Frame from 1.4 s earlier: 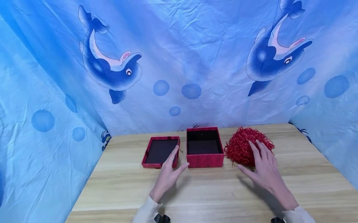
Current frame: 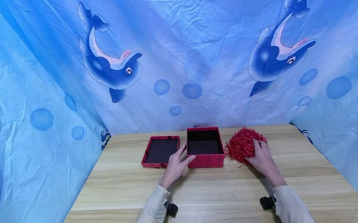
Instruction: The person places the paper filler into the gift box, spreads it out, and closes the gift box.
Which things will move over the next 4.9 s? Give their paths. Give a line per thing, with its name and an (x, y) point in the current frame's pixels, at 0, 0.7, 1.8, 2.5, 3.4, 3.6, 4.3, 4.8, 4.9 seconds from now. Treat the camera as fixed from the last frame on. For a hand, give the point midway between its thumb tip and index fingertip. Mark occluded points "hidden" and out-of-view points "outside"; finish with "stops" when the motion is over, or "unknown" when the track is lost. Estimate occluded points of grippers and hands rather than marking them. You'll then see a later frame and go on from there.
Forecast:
red shredded paper filler: (246, 145) (247, 141) (243, 136) (230, 133) (213, 133) (211, 135) (207, 137) (205, 140) (205, 140)
right hand: (249, 149) (253, 145) (246, 136) (234, 136) (216, 136) (214, 137) (207, 134) stops

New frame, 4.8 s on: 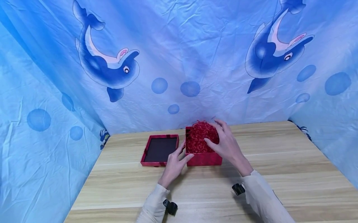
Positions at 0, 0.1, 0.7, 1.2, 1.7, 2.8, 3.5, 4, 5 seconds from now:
red shredded paper filler: (202, 138) (203, 138) (197, 140) (195, 141) (195, 140) (198, 139) (200, 138) stops
right hand: (205, 132) (204, 132) (195, 138) (194, 139) (192, 137) (194, 146) (192, 148) (182, 151) (185, 146)

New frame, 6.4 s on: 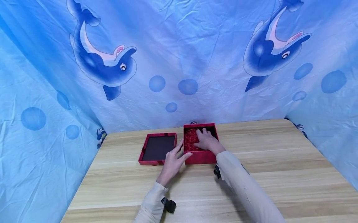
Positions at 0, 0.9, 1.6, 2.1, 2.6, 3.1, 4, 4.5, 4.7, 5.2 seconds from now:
left hand: (184, 146) (184, 146) (184, 146) (184, 146) (184, 146) (166, 150) (141, 158) stops
right hand: (193, 140) (192, 151) (192, 136) (190, 144) (191, 139) (192, 147) (175, 163) (169, 161) (168, 159) (166, 157)

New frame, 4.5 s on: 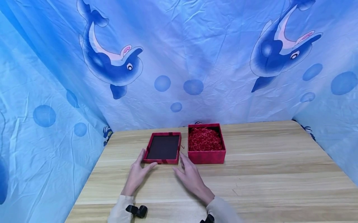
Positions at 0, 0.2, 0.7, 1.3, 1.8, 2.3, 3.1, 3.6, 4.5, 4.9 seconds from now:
red gift box lid with bow: (163, 148) (163, 148) (163, 148) (163, 148) (161, 146) (161, 144) (174, 138) (187, 135) (204, 134) (205, 134)
left hand: (145, 156) (144, 156) (145, 156) (145, 157) (143, 157) (142, 155) (155, 150) (169, 146) (186, 143) (188, 143)
right hand: (173, 160) (172, 158) (171, 156) (172, 155) (171, 154) (172, 153) (186, 149) (199, 146) (217, 143) (218, 143)

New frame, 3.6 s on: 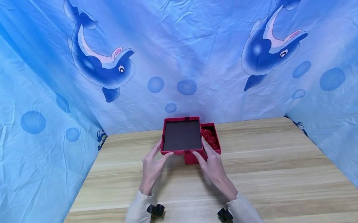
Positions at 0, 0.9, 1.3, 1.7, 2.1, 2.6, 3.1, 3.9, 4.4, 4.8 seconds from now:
red gift box lid with bow: (182, 136) (198, 134) (200, 134) (199, 133) (198, 126) (197, 121) (199, 121) (199, 129) stops
left hand: (164, 147) (181, 144) (183, 144) (181, 141) (179, 137) (178, 134) (176, 130) (179, 133) (181, 138) (182, 138)
right hand: (195, 146) (212, 142) (213, 142) (213, 141) (216, 130) (212, 124) (216, 124) (214, 132) (214, 137) (214, 138)

